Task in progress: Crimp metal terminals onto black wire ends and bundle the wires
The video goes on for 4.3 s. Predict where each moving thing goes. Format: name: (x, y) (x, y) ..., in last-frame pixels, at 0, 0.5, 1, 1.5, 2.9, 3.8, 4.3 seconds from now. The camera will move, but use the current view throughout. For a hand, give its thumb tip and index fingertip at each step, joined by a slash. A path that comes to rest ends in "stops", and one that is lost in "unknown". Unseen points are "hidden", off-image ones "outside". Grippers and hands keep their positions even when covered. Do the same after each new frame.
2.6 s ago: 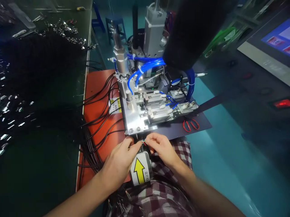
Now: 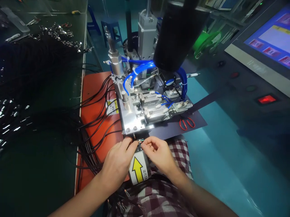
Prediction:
black cable with stripped end: (140, 142) (140, 142) (140, 141) (140, 142) (141, 141) (124, 149) (117, 136)
left hand: (132, 151)/(138, 143) (134, 149)/(139, 143) (132, 150)/(138, 142) (130, 152)/(138, 142) (131, 151)/(139, 142) (115, 169)/(118, 150) (111, 154)/(119, 144)
right hand: (143, 145)/(144, 149) (144, 141)/(145, 146) (143, 137)/(145, 143) (141, 137)/(144, 142) (142, 136)/(144, 142) (148, 134)/(144, 140) (156, 137)/(153, 142)

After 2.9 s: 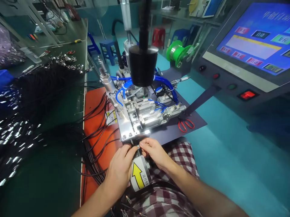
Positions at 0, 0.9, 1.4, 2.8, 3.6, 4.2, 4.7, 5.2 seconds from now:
black cable with stripped end: (138, 146) (123, 155) (117, 143) (112, 146) stops
left hand: (130, 157)/(138, 148) (117, 176)/(118, 157) (112, 161)/(119, 151) (139, 160)/(142, 164) (137, 159)/(140, 158) (136, 157)/(137, 161) (138, 162)/(138, 163) (138, 162)/(137, 164)
right hand: (139, 142)/(142, 148) (144, 139)/(143, 146) (153, 141)/(151, 147) (145, 156)/(146, 162) (138, 162)/(139, 167) (139, 164)/(139, 168) (141, 158)/(143, 161) (139, 161)/(143, 164)

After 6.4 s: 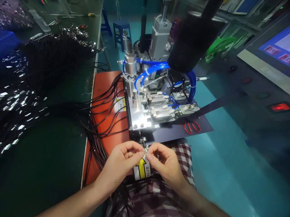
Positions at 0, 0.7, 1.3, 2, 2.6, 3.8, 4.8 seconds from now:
black cable with stripped end: (145, 151) (146, 155) (145, 150) (144, 149) (145, 148) (144, 139) (144, 139)
left hand: (147, 151)/(144, 155) (148, 152)/(146, 157) (147, 149)/(144, 153) (145, 148)/(143, 155) (147, 150)/(145, 150) (135, 145)/(144, 139) (137, 146)/(143, 139)
right hand: (147, 153)/(149, 157) (147, 149)/(150, 152) (148, 150)/(149, 153) (146, 149)/(145, 148) (147, 147)/(149, 153) (148, 136)/(150, 140) (147, 136)/(149, 141)

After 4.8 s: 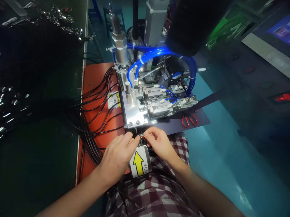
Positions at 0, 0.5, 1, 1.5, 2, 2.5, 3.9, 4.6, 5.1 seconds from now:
black cable with stripped end: (140, 136) (139, 136) (138, 136) (139, 136) (139, 136) (139, 136) (138, 136) (121, 140) (116, 124)
left hand: (133, 144)/(139, 137) (130, 144)/(139, 138) (128, 143)/(138, 138) (129, 143)/(139, 137) (130, 143)/(139, 138) (130, 143)/(139, 138) (131, 147)/(139, 138) (116, 159)/(115, 141) (109, 144)/(112, 129)
right hand: (143, 133)/(145, 138) (147, 132)/(148, 138) (141, 132)/(142, 136) (142, 131)/(146, 137) (146, 136)/(146, 141) (143, 131)/(145, 138) (143, 131)/(144, 138) (145, 131)/(145, 138) (157, 129)/(155, 136)

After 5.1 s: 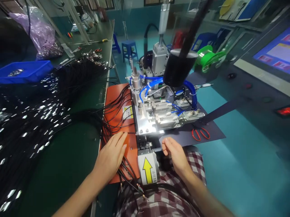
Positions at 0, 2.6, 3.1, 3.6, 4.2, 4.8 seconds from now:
black cable with stripped end: hidden hidden hidden (142, 169) (149, 156) (148, 153)

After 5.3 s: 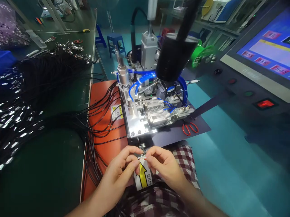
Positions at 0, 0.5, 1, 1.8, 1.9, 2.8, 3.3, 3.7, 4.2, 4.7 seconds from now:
left hand: (139, 159)/(141, 153) (142, 158)/(142, 161) (142, 158)/(142, 162) (140, 157)/(139, 162) stops
right hand: (145, 156)/(146, 162) (142, 161)/(143, 168) (146, 155)/(146, 158) (145, 159)/(146, 162) (145, 159)/(145, 163) (145, 160)/(146, 164) (145, 159)/(146, 165) (144, 161)/(146, 164) (146, 161)/(146, 165) (144, 160)/(145, 163)

